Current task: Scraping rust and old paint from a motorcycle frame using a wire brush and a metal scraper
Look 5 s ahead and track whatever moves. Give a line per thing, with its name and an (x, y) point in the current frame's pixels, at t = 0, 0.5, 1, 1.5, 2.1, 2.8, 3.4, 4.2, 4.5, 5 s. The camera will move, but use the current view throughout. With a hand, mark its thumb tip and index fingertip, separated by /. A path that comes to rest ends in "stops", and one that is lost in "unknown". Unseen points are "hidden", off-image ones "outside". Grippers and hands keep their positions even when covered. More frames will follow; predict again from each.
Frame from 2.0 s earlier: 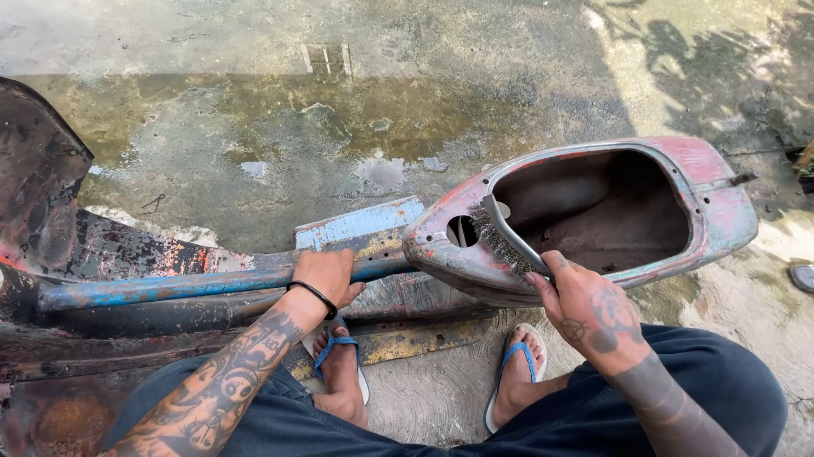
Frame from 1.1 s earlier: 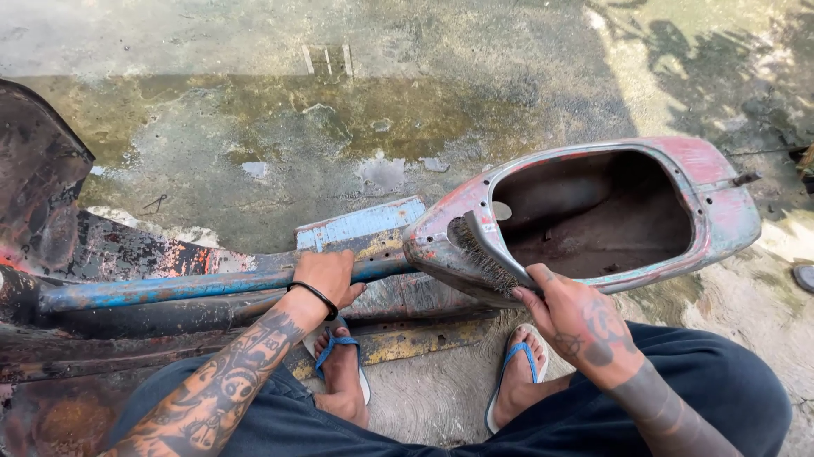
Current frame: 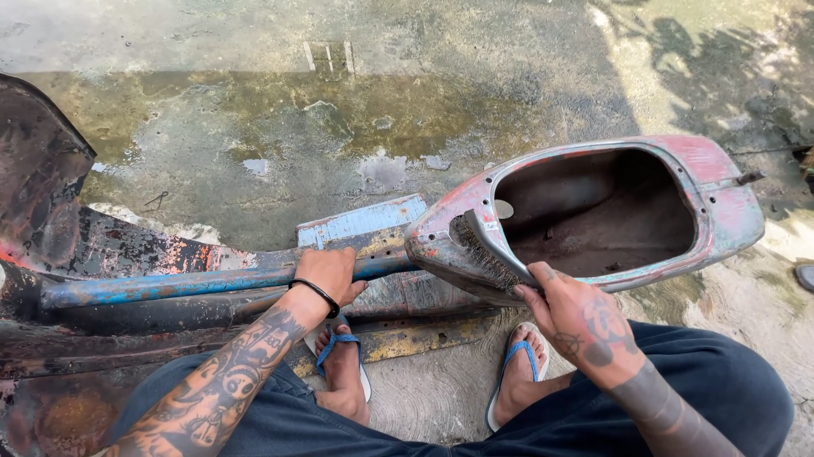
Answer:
wire brush with red handle: (513, 269) (531, 251) (515, 266) (524, 258) (514, 267) (513, 268) (524, 258) (517, 264) (525, 259) (523, 258)
right hand: (523, 292)/(532, 281) (539, 278)/(551, 269) (526, 290)/(535, 281) (526, 284)/(550, 286) (520, 294)/(542, 292) (524, 291)/(533, 283) (533, 284)/(541, 276) (524, 290)/(546, 290) (531, 280)/(537, 277) (532, 277)/(538, 276)

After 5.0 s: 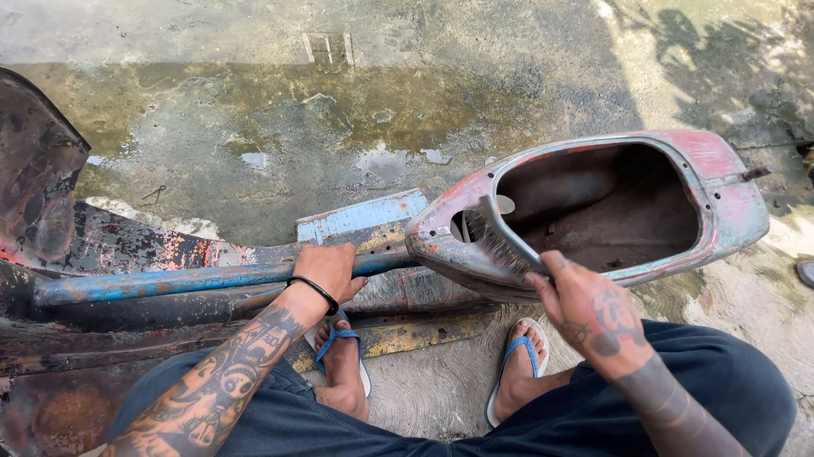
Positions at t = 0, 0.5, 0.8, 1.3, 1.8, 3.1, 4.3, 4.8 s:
right hand: (534, 273)/(540, 272) (537, 272)/(548, 266) (540, 272)/(551, 264) (525, 287)/(535, 276) (541, 272)/(553, 264) (532, 277)/(536, 275) (544, 269)/(549, 259) (525, 284)/(529, 271)

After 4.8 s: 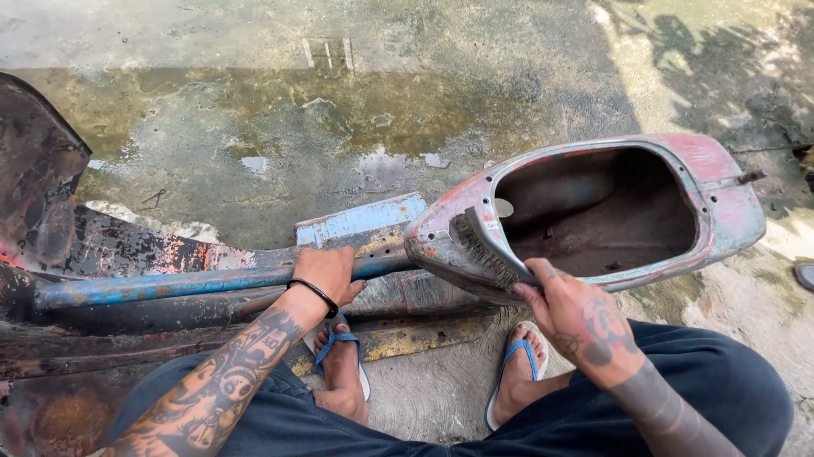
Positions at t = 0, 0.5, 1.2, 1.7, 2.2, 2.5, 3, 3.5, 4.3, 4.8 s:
wire brush with red handle: (511, 264) (528, 252) (521, 259) (540, 243) (531, 230) (541, 226) (525, 224) (493, 229) (503, 220) (504, 222)
left hand: (361, 284)/(341, 264) (361, 285)/(341, 263) (362, 284)/(341, 267) (364, 284)/(342, 265) (367, 272)/(345, 261) (357, 275)/(331, 264) (296, 269)/(278, 271) (305, 255)/(274, 269) (305, 266)/(296, 263) (331, 260)/(308, 266)
right hand: (523, 287)/(527, 274) (534, 278)/(543, 265) (531, 279)/(534, 272) (549, 270)/(559, 260) (533, 238)/(529, 219) (520, 236)/(542, 219) (488, 220)/(503, 200) (460, 223)/(479, 219) (476, 216)/(491, 210) (476, 215)/(491, 211)

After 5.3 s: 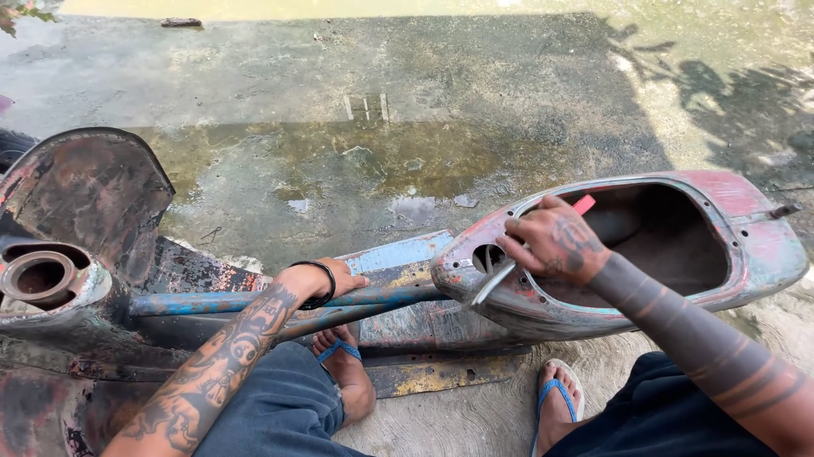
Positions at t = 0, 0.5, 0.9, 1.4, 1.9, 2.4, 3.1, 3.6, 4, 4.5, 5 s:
wire brush with red handle: (528, 250) (501, 269) (497, 277) (511, 262) (527, 246) (528, 246) (529, 257) (547, 240) (526, 260) (533, 247) (527, 233)
left hand: (370, 281)/(346, 287) (368, 281)/(340, 293) (383, 273)/(354, 286) (364, 315)/(349, 301) (362, 307)/(352, 295) stops
right hand: (499, 241)/(517, 245) (471, 265)/(495, 264) (468, 275)/(490, 273) (483, 255)/(498, 256) (500, 236)/(515, 240) (500, 237)/(517, 242) (501, 247)/(517, 251) (520, 228)/(528, 230) (499, 250)/(508, 253) (508, 231)/(517, 236) (505, 215)/(522, 226)

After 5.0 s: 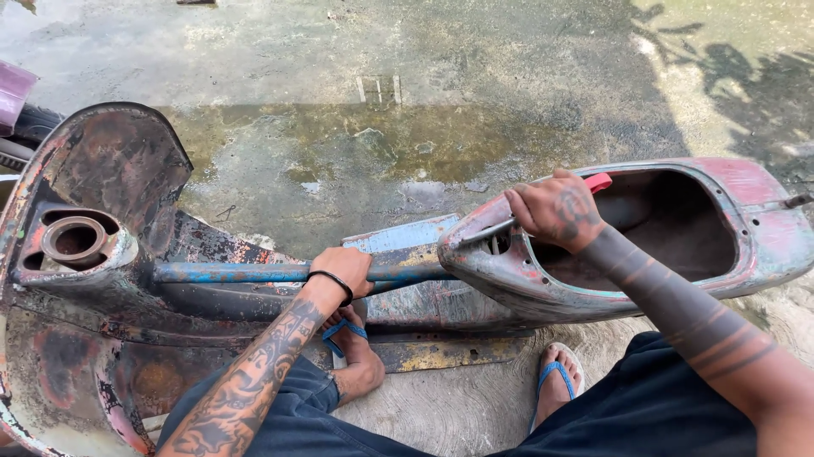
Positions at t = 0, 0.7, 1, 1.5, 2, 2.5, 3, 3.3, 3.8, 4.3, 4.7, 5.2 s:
wire brush with red handle: (532, 215) (490, 244) (497, 238) (491, 246) (495, 255) (502, 253) (518, 236) (512, 274) (527, 266) (544, 239) (555, 239) (548, 245)
right hand: (510, 197)/(527, 208) (459, 236)/(474, 239) (470, 228)/(485, 232) (462, 236)/(482, 243) (466, 250)/(482, 251) (473, 249)/(489, 248) (488, 232)/(508, 235) (475, 278)/(500, 276) (496, 264)/(516, 266) (514, 231)/(534, 237) (518, 237)/(542, 239) (512, 243)/(536, 244)

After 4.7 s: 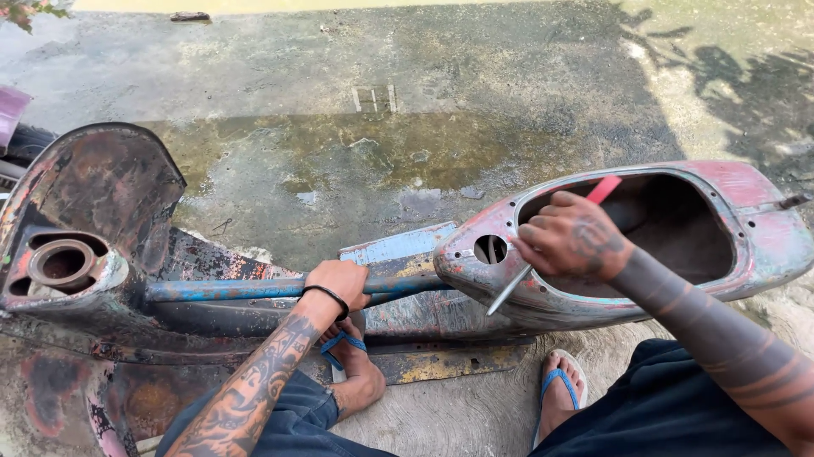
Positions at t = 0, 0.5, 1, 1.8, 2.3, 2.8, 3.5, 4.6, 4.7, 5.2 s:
wire brush with red handle: (549, 246) (543, 253) (532, 277) (543, 271) (534, 272) (561, 253) (551, 286) (576, 258) (554, 285) (542, 284)
right hand: (512, 245)/(537, 246) (507, 251)/(531, 251) (500, 281)/(519, 277) (507, 274)/(524, 270) (501, 275)/(524, 273) (526, 251)/(550, 252) (518, 282)/(543, 285) (541, 255)/(567, 257) (517, 289)/(541, 285) (505, 288)/(529, 285)

